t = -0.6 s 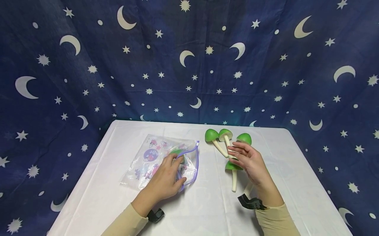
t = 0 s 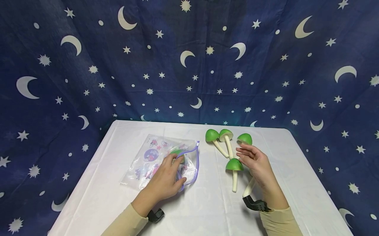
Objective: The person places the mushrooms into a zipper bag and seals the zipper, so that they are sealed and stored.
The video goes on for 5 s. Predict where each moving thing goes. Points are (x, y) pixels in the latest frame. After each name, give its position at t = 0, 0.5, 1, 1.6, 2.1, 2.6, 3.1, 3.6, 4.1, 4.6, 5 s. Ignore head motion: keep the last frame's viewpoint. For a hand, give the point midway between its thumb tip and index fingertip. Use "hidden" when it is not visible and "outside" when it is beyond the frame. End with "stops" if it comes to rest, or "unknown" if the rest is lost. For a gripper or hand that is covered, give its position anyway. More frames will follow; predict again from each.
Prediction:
green-capped toy mushroom: (235, 171) (235, 171) (235, 171) (233, 172) (232, 172) (230, 172) (227, 171) (221, 170) (212, 169) (204, 167) (199, 163)
right hand: (242, 151) (242, 154) (237, 158) (235, 162) (234, 163) (233, 164) (231, 163) (226, 161) (216, 160) (209, 158) (204, 157)

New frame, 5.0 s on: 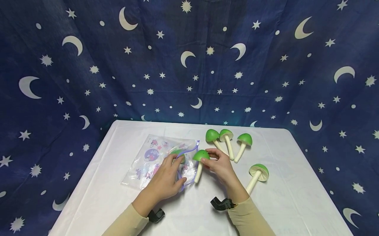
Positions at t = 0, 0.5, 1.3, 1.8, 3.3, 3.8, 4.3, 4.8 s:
green-capped toy mushroom: (200, 162) (196, 161) (190, 162) (188, 163) (186, 167) (184, 165) (183, 165) hidden
right hand: (204, 157) (200, 156) (195, 157) (190, 160) (193, 164) (194, 166) (194, 161) (191, 158)

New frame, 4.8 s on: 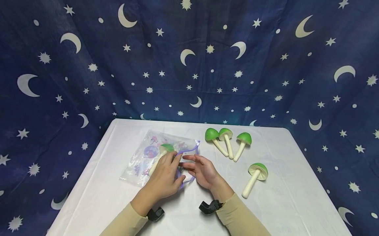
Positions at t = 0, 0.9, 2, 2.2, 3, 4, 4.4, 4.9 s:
right hand: (190, 157) (198, 155) (211, 154) (216, 153) (236, 153) (257, 155) (265, 158) (266, 163)

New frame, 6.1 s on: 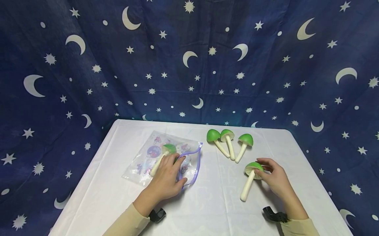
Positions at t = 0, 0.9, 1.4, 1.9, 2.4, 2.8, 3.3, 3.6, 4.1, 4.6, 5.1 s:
green-capped toy mushroom: (252, 176) (233, 169) (222, 166) (216, 162) (205, 163) (199, 163) (194, 162) (193, 163) (190, 161) stops
right hand: (258, 165) (239, 159) (228, 155) (223, 153) (213, 156) (206, 157) (198, 158) (196, 159) (193, 160) (193, 161) (191, 163)

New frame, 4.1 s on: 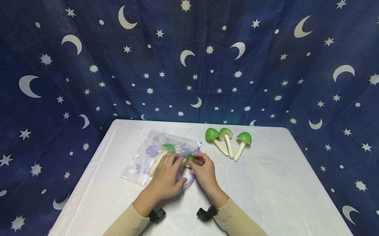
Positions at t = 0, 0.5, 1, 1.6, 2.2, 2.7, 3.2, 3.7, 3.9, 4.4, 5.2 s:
green-capped toy mushroom: (188, 161) (188, 161) (186, 161) (181, 159) (175, 156) (172, 154) (176, 153) stops
right hand: (191, 159) (192, 160) (189, 162) (189, 164) (188, 165) (186, 167) (189, 165) (197, 164) (201, 163) (214, 158) (235, 150)

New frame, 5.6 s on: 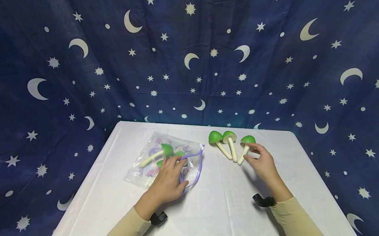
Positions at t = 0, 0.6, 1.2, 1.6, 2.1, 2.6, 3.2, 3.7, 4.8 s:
green-capped toy mushroom: (246, 147) (246, 147) (246, 147) (246, 146) (245, 146) (244, 146) (245, 150) (244, 153) (235, 161)
right hand: (248, 150) (256, 146) (255, 142) (252, 140) (250, 138) (249, 138) (250, 141) (248, 145) (238, 151)

